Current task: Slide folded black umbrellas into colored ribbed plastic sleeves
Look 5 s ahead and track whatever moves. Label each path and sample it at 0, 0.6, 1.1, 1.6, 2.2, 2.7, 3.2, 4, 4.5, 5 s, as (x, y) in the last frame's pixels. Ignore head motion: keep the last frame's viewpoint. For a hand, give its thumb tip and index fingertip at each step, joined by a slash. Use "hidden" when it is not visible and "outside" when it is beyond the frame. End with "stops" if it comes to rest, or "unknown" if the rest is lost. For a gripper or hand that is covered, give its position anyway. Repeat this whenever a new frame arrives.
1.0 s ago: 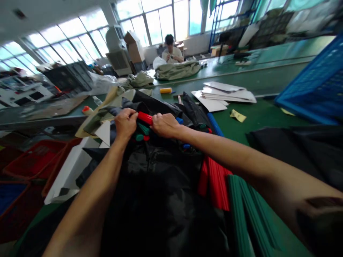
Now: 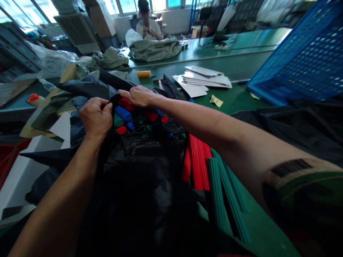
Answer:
black fabric bag: (150, 153) (150, 153) (150, 153) (150, 153) (150, 153) (157, 162) (167, 170) (184, 183) (184, 185) (190, 182)
green ribbed rod bundle: (219, 196) (219, 196) (219, 196) (246, 199) outside stops
left hand: (110, 105)/(109, 105) (118, 110)/(114, 107) (201, 198)/(196, 188) (242, 214)/(222, 188) (184, 181)/(175, 171) (141, 169)/(140, 175) unknown
right hand: (123, 93)/(133, 97) (233, 187)/(238, 176) (230, 192)/(233, 177) (241, 193)/(245, 180) (241, 190)/(245, 178) (240, 190)/(243, 177) (242, 191)/(244, 179) (239, 217)/(223, 189) (236, 227)/(221, 202) (257, 235)/(236, 210)

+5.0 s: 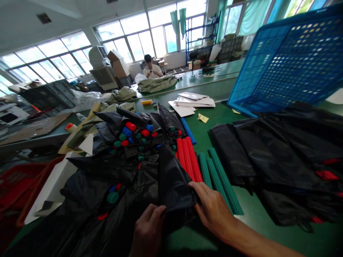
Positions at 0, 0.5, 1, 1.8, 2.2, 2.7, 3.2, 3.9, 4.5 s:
black fabric bag: (174, 182) (82, 78) (117, 113) (127, 115) (129, 114) (127, 115) (119, 115) (117, 115) (106, 113)
red ribbed rod bundle: (195, 159) (195, 159) (195, 159) (193, 157) (193, 156) (194, 155) (176, 150) (144, 142) (135, 137)
left hand: (160, 210)/(165, 205) (28, 72)/(39, 64) (117, 123)/(119, 122) (130, 127)/(130, 124) (130, 126)/(130, 125) (128, 125)/(129, 123) (130, 122)/(132, 121) (126, 125)/(127, 125) (123, 125)/(124, 127)
right hand: (198, 199)/(187, 185) (136, 89)/(126, 74) (142, 124)/(142, 115) (202, 183)/(200, 178) (201, 183)/(202, 175) (204, 167)/(203, 166) unknown

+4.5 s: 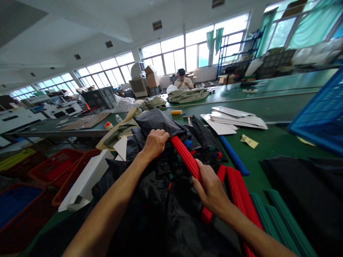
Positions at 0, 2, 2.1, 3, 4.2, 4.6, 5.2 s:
red ribbed rod bundle: (188, 158) (187, 143) stops
green ribbed rod bundle: (264, 218) hidden (214, 190) (185, 146) (181, 139) stops
blue ribbed rod bundle: (234, 155) (234, 155) (234, 155) (234, 155) hidden (209, 176) (198, 165)
left hand: (166, 138)/(166, 139) (170, 133)/(171, 134) (170, 132)/(171, 133) (172, 132)/(172, 133) (172, 131)/(172, 132) (171, 132)/(172, 133) (172, 134)/(172, 136)

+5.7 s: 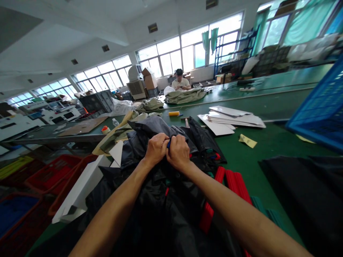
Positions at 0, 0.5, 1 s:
blue ribbed rod bundle: (169, 143) (165, 149) (165, 149)
left hand: (166, 139)/(167, 142) (157, 144)/(157, 145) (158, 150)/(157, 147)
right hand: (168, 147)/(169, 144) (246, 206)/(249, 199) (270, 238)/(270, 226)

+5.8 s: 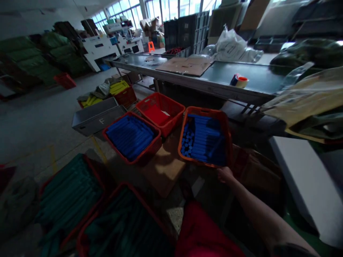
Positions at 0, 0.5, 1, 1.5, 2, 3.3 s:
blue ribbed rod bundle: (219, 148) (219, 148) (205, 150) (178, 166) (168, 170) (173, 168)
blue ribbed rod bundle: hidden hidden hidden (206, 155) (213, 152) (170, 162)

